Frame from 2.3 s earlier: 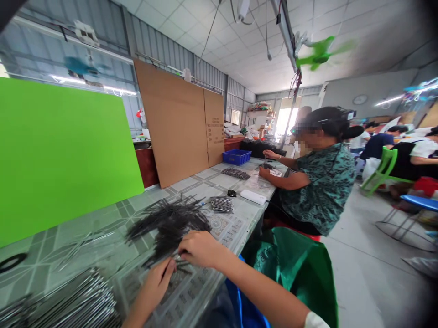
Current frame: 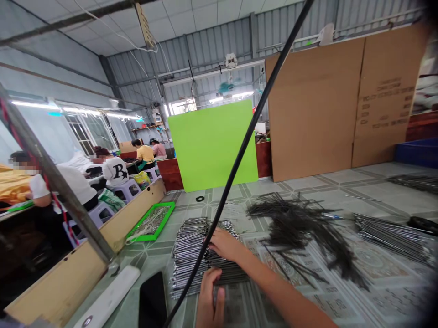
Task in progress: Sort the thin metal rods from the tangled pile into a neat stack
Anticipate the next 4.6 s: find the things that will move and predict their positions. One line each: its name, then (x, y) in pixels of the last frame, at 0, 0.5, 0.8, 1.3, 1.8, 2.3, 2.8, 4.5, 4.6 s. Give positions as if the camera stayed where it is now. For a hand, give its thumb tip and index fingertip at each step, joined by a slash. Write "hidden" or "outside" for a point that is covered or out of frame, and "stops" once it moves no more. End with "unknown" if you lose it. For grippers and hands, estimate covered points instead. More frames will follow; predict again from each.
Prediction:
left hand: (218, 287)/(219, 273) (221, 287)/(223, 275) (222, 286)/(224, 275) (225, 284)/(228, 279) stops

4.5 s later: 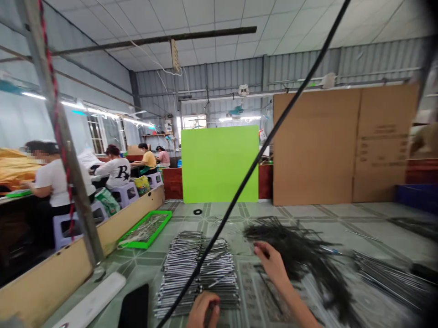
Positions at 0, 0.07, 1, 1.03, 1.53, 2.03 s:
thin metal rod: (252, 243) (250, 251) (255, 275) (255, 275) (239, 279) (246, 280)
thin metal rod: hidden (229, 287) (237, 318) (235, 317) hidden hidden
right hand: (257, 248)/(254, 246) (260, 257)/(256, 255) (270, 292)/(266, 286) (269, 292)/(265, 286) (254, 296)/(249, 289) (261, 295)/(257, 290)

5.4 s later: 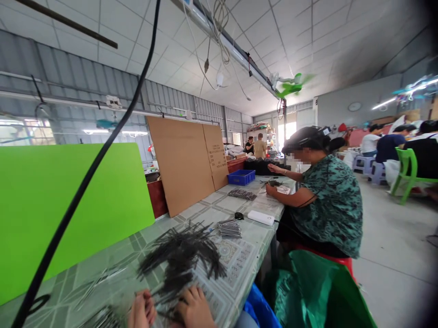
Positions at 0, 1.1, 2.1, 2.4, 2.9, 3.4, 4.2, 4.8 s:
thin metal rod: hidden (166, 298) (58, 274) (50, 275) (62, 272) (93, 261) (63, 309) outside
left hand: (142, 292)/(148, 300) (141, 293)/(151, 300) (24, 272)/(44, 278) (19, 275)/(37, 281) (37, 270)/(54, 278) (86, 257)/(104, 256) outside/(3, 267) (47, 267)/(58, 262)
right hand: (172, 325)/(175, 311) (182, 299)/(177, 301) (107, 277)/(100, 281) (100, 281)/(95, 282) (107, 275)/(100, 279) (108, 272)/(101, 276) (79, 300)/(69, 309) outside

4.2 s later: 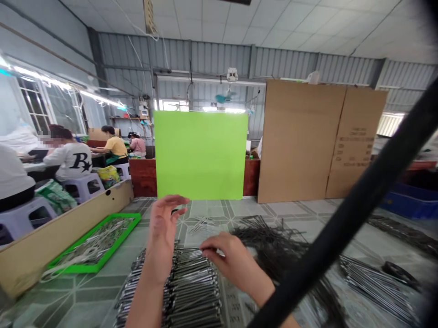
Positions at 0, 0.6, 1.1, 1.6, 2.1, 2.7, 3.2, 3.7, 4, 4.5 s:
thin metal rod: (195, 250) (186, 276) hidden hidden hidden hidden hidden hidden hidden hidden
thin metal rod: hidden hidden hidden (232, 270) (234, 268) (233, 266) (231, 263) (230, 267) (227, 264) (232, 254)
left hand: (160, 213)/(176, 199) (192, 210)/(196, 207) (214, 242)/(217, 243) (219, 241)/(218, 240) (228, 233)/(230, 231) (225, 262)/(225, 262) (225, 265)/(226, 263) (230, 271)/(233, 262) (226, 268)/(228, 250) (227, 260)/(231, 247)
right hand: (204, 251)/(198, 252) (187, 287)/(184, 280) (250, 279)/(250, 269) (254, 293)/(250, 288) (250, 253)/(247, 251) (243, 262)/(238, 258) (240, 265)/(235, 262) (236, 272)/(231, 270) (236, 269)/(230, 266) (241, 263)/(235, 257)

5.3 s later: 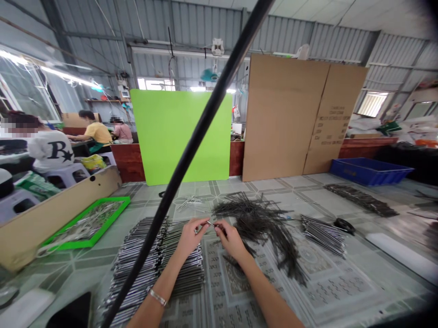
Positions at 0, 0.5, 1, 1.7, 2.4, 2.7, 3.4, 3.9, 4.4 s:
thin metal rod: (209, 224) (210, 231) (208, 222) (209, 221) (208, 220) (208, 230) (206, 225) (203, 230) (195, 234)
left hand: (208, 225)/(210, 219) (207, 226)/(209, 227) (197, 219)/(198, 220) (198, 219)/(198, 220) (197, 217)/(198, 218) (199, 219)/(200, 218) (192, 217)/(197, 221) (190, 217)/(195, 221) (184, 216)/(189, 214)
right hand: (217, 229)/(213, 226) (214, 234)/(213, 225) (222, 223)/(223, 218) (224, 224)/(227, 215) (222, 226)/(221, 218) (219, 227)/(216, 225) (214, 230)/(214, 232) (213, 231)/(211, 233) (202, 241)/(197, 240)

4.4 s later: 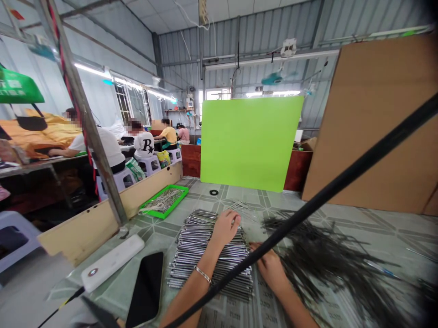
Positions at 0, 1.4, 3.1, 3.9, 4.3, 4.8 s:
thin metal rod: (246, 241) (261, 244) (263, 238) (267, 240) stops
left hand: (239, 218)/(243, 218) (251, 228)/(251, 230) (254, 240)/(255, 236) (262, 240)/(264, 240) stops
right hand: (254, 251)/(247, 247) (283, 244)/(280, 241) (272, 247)/(269, 241) (274, 247)/(269, 242) stops

